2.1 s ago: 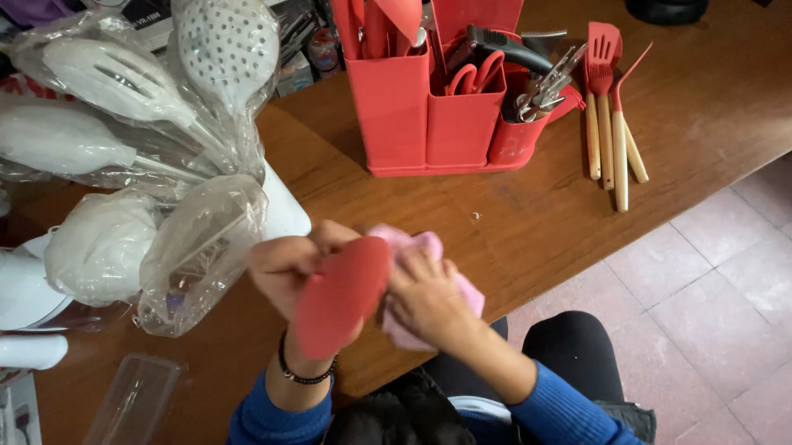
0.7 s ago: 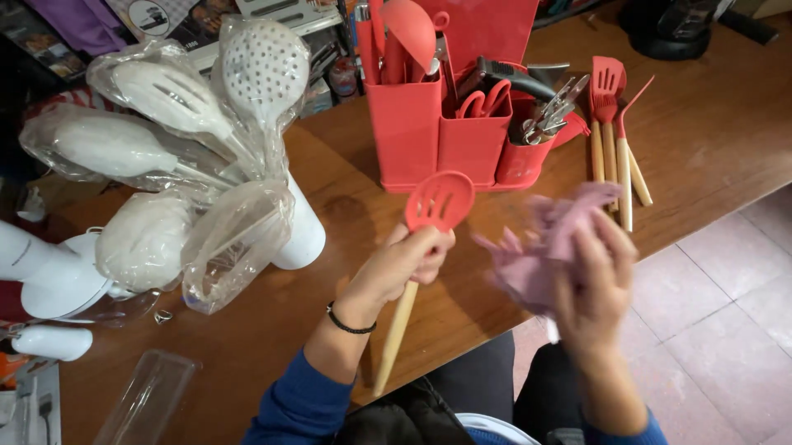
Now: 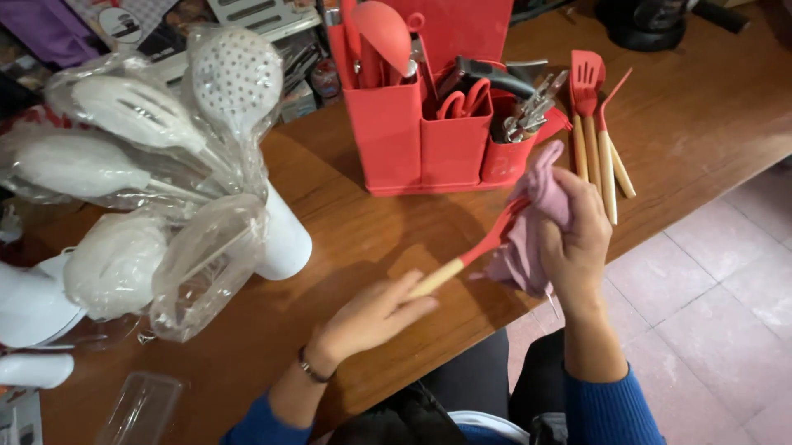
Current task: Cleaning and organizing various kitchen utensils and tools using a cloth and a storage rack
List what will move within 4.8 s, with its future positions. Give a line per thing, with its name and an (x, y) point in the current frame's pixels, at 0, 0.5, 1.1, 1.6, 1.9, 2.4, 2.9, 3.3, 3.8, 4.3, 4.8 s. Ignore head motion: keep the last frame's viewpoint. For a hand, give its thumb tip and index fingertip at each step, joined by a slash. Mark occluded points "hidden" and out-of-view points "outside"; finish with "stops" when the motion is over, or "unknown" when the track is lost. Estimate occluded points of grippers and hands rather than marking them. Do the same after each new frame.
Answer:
pink cloth: (530, 229) (501, 232) (508, 248) (498, 254) (510, 244) (503, 261) (506, 241) (511, 234) (457, 242) (470, 227) (459, 243)
red slotted spoon with wooden handle: (455, 265) (421, 259) (417, 260) (419, 256) (416, 255) (419, 253) (419, 256) (419, 257) (406, 266) (419, 258) (408, 269)
left hand: (429, 307)/(423, 289) (393, 292)/(396, 271) (389, 293)/(397, 266) (390, 290)/(398, 265) (387, 289)/(398, 260) (387, 287)/(398, 259) (382, 289)/(377, 274) (387, 286)/(389, 269) (386, 286)/(384, 275) stops
right hand: (550, 216)/(552, 170) (489, 253)/(486, 208) (468, 249)/(454, 216) (481, 262)/(458, 235) (470, 241)/(458, 213) (455, 261)/(454, 243) (501, 234)/(511, 201) (465, 214)/(471, 208) (398, 252)/(410, 246) (451, 214)/(451, 194) (409, 259)/(417, 247)

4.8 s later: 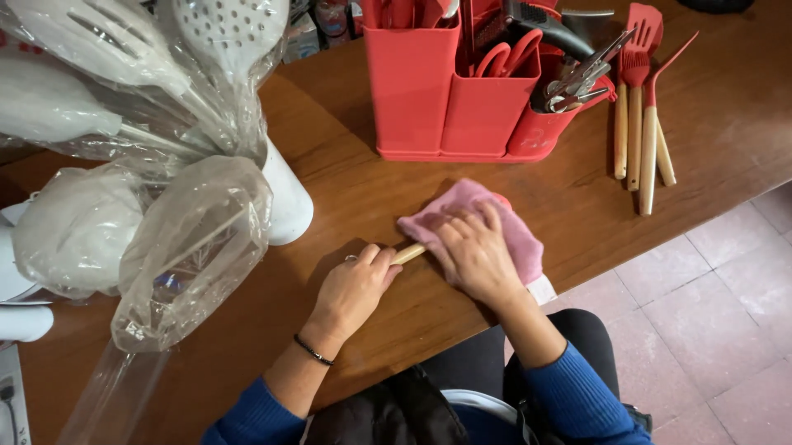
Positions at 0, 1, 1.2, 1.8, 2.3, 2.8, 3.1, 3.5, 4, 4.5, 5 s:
pink cloth: (480, 231) (510, 234) (509, 240) (468, 257) (489, 243) (478, 245) (444, 264) (467, 259) (438, 312) (538, 238) (417, 262)
red slotted spoon with wooden handle: (418, 250) (432, 240) (433, 239) (430, 242) (432, 206) (494, 184) (399, 225) (292, 233) (366, 199) (363, 163) (365, 170)
left hand: (396, 269)/(390, 256) (399, 268)/(390, 254) (399, 269)/(392, 254) (401, 269)/(394, 256) (398, 260)/(394, 234) (412, 267)/(407, 226) (440, 243)/(459, 216) (337, 230)/(368, 236) (377, 229)/(395, 217) (365, 161)/(370, 111) (369, 159)/(370, 155)
right hand: (423, 244)/(432, 230) (477, 223)/(497, 196) (470, 232)/(490, 203) (424, 256)/(434, 225) (523, 240)/(510, 227) (460, 238)/(475, 218) (417, 265)/(435, 244) (450, 256)/(464, 246) (379, 342)/(352, 323) (500, 237)/(493, 210) (401, 252)/(419, 187)

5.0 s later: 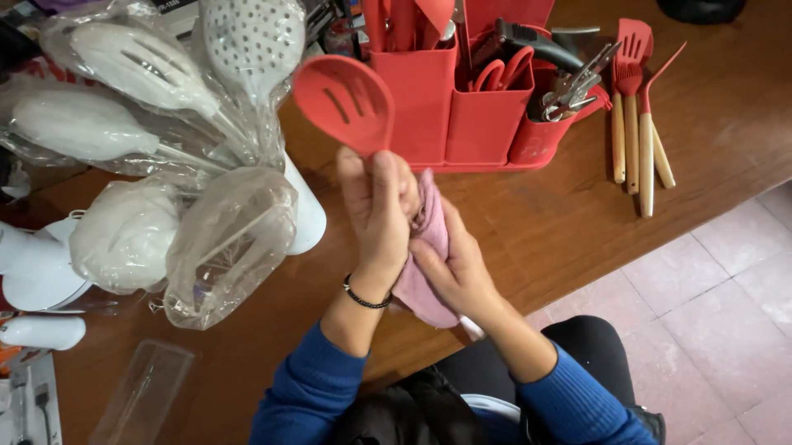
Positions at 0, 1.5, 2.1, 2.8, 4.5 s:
pink cloth: (427, 253) (464, 227) stops
red slotted spoon with wooden handle: (377, 167) (614, 107) (609, 113) (601, 116) (601, 116)
red ladle with wooden handle: (433, 20) (433, 20) (433, 20) (433, 20) outside
left hand: (380, 159)/(381, 155) (543, 266)/(542, 232) (547, 265)/(546, 234) (491, 179)/(483, 153) outside
right hand: (412, 246)/(427, 185) (593, 159)/(613, 132) (600, 152)/(608, 121) (582, 159)/(586, 143) (577, 169)/(580, 145)

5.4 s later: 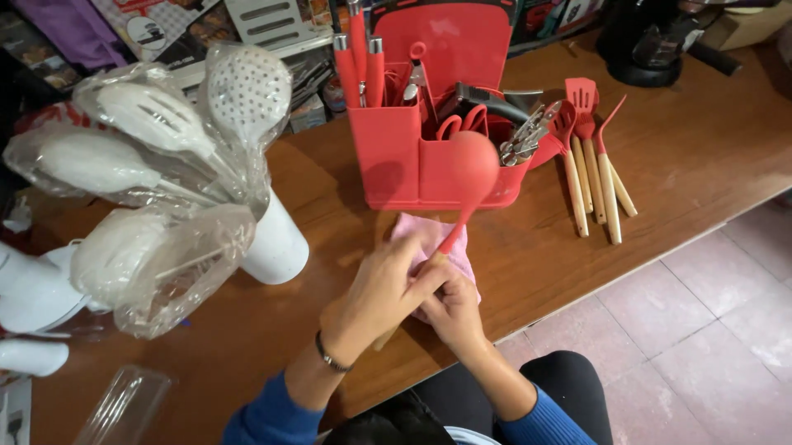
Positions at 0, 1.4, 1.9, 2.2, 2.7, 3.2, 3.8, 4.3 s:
pink cloth: (433, 251) (451, 238) (445, 249) (469, 263) (471, 240) (423, 257) (450, 257) (441, 249)
red ladle with wooden handle: (443, 251) (379, 290) (375, 296) (381, 297) (379, 281) (385, 280) (383, 283) (381, 287)
left hand: (443, 271)/(433, 241) (394, 288)/(397, 276) (396, 292)/(400, 280) (400, 294)/(401, 282) (391, 285)/(391, 267) (393, 285)/(395, 279) (387, 283)/(401, 282) (383, 280)/(399, 275)
right hand: (410, 282)/(415, 287) (464, 255)/(451, 216) (461, 250)/(451, 234) (485, 241)/(465, 231) (482, 230)/(505, 196) (417, 287)/(412, 264) (462, 263)/(472, 227) (444, 263)/(444, 237)

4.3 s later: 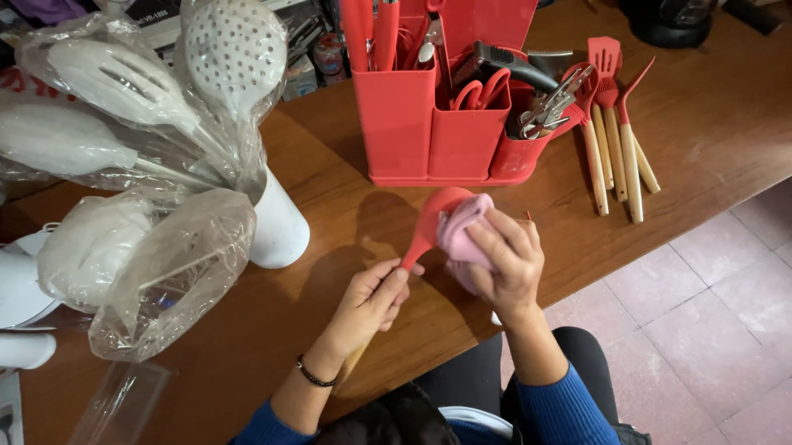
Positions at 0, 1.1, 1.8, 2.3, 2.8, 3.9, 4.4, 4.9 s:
pink cloth: (470, 241) (435, 292) (497, 249) (511, 280) (503, 284) (497, 285) (459, 319) (518, 303)
red ladle with wooden handle: (398, 278) (379, 289) (366, 264) (385, 252) (402, 228) (458, 209) (457, 205) (475, 226)
left hand: (402, 271)/(417, 264) (392, 275)/(399, 265) (390, 263)/(404, 255) (424, 257)/(421, 253) (436, 247)/(433, 227) (464, 239)/(457, 235) (460, 238)/(455, 235) (463, 252)/(452, 247)
right hand: (470, 254)/(470, 225) (447, 322)/(418, 295) (500, 269)/(483, 257) (475, 292)/(470, 280) (472, 289)/(463, 282) (448, 300)/(439, 269) (454, 280)/(446, 258) (483, 304)/(460, 286)

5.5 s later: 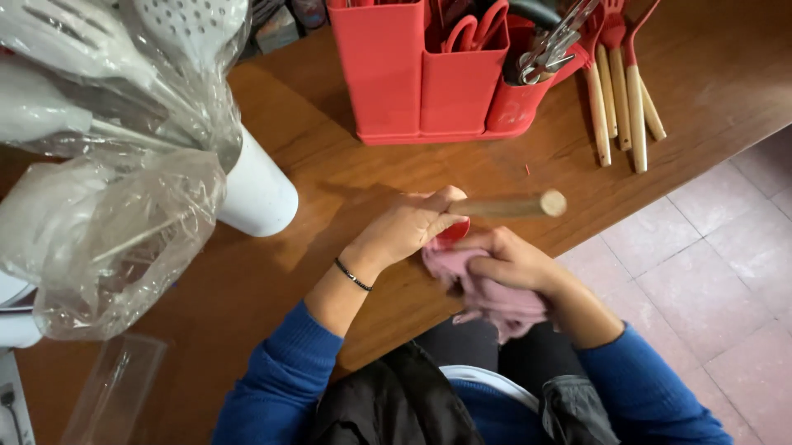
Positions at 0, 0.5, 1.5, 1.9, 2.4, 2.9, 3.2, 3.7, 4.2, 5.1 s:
pink cloth: (489, 287) (468, 278) (469, 260) (473, 242) (436, 226) (556, 204) (642, 249) (501, 195) (518, 204) (518, 204)
red ladle with wooden handle: (476, 208) (466, 201) (402, 159) (336, 182) (297, 193) (317, 160) (379, 158) (478, 245) (540, 206) (619, 65)
left hand: (463, 222)/(454, 215) (459, 217)/(451, 209) (421, 180)/(451, 179) (409, 251)/(409, 253) (362, 231)/(364, 237) (376, 216)/(371, 232) (412, 217)/(406, 224) (465, 223)/(462, 215) (524, 232)/(556, 229) (491, 236)/(489, 209)
right hand: (470, 268)/(440, 254) (447, 268)/(429, 243) (463, 283)/(474, 253) (437, 259)/(459, 218) (394, 233)/(386, 210) (530, 195)/(527, 171) (645, 236)/(645, 211) (528, 193)/(514, 173) (597, 277)/(585, 244) (601, 108)/(611, 99)

